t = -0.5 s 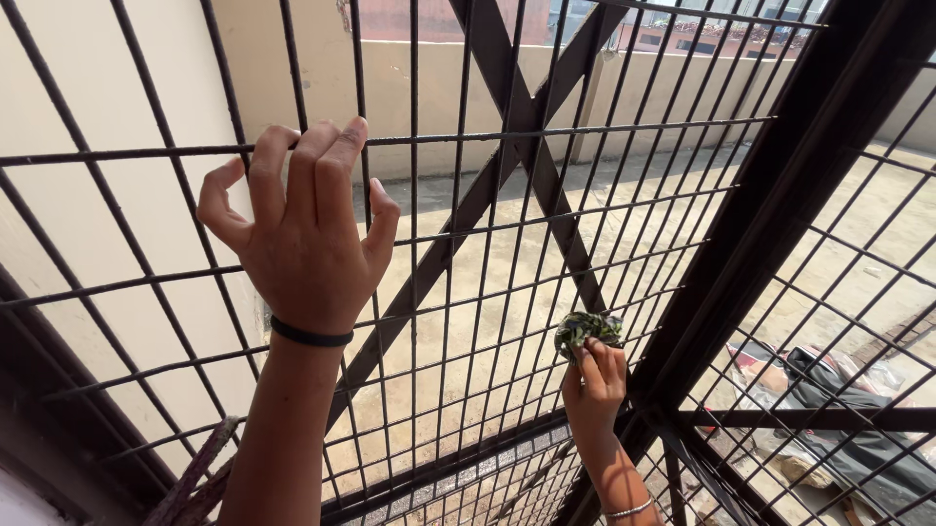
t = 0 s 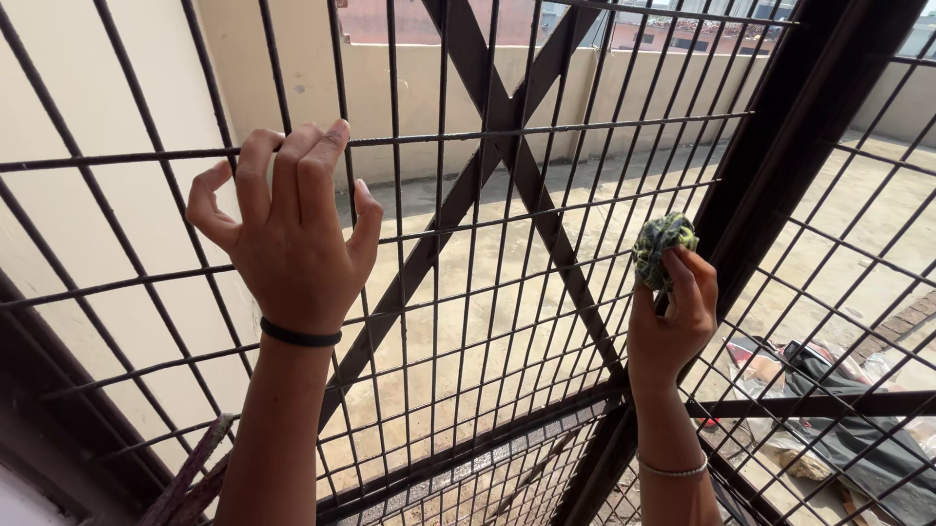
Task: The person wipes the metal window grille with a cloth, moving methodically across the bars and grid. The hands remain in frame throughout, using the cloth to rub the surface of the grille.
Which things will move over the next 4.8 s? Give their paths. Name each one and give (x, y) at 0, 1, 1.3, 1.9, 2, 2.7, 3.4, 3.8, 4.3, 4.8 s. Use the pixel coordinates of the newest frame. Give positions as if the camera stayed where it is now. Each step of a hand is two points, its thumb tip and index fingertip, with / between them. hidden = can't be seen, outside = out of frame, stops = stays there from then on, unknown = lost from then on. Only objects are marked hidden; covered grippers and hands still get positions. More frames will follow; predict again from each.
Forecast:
green patterned cloth: (663, 248) (623, 160) (527, 263) (521, 320) (539, 202) (497, 453) (603, 260) (561, 422) (661, 182) (604, 404)
left hand: (335, 187)/(333, 143) (348, 185)/(333, 140) (343, 185)/(332, 142) (337, 191)/(325, 144) (338, 192)/(324, 144) (337, 202)/(326, 154) (344, 199)/(334, 157) (344, 195)/(335, 153) (342, 203)/(336, 169) (340, 199)/(334, 164)
right hand: (636, 274)/(651, 259) (606, 205)/(619, 181) (524, 285)/(519, 272) (524, 341)/(523, 326) (530, 249)/(534, 228) (494, 442)/(487, 429) (594, 289)/(588, 271) (561, 433)/(547, 417) (661, 215)/(657, 194) (610, 422)/(601, 407)

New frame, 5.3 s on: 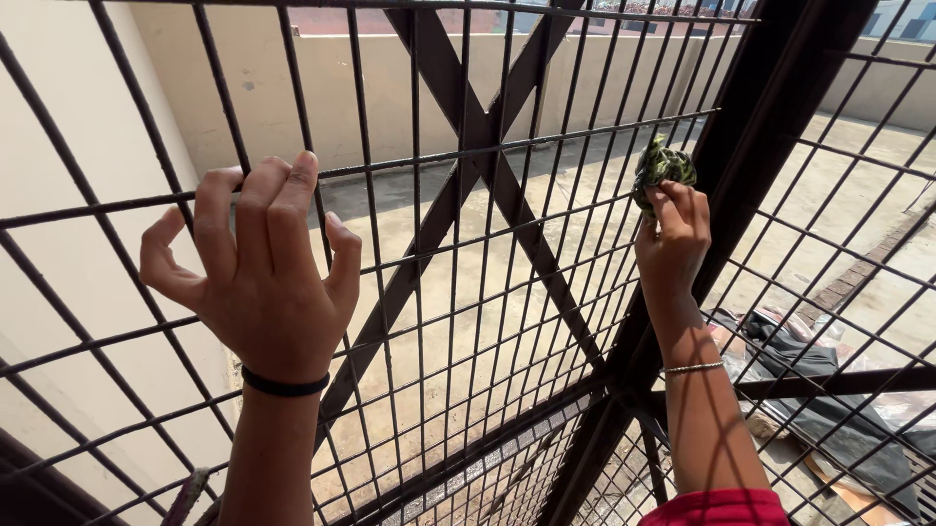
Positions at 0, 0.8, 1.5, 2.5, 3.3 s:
green patterned cloth: (663, 172) (585, 256) (391, 294) (268, 267) (97, 196)
left hand: (309, 219)/(303, 182) (310, 223)/(301, 169) (346, 311)/(353, 265) (232, 328)/(225, 288) (52, 275)/outside
right hand: (664, 204)/(659, 182) (599, 300)/(590, 274) (387, 335)/(364, 318) (301, 314)/(261, 296) (142, 266)/(59, 244)

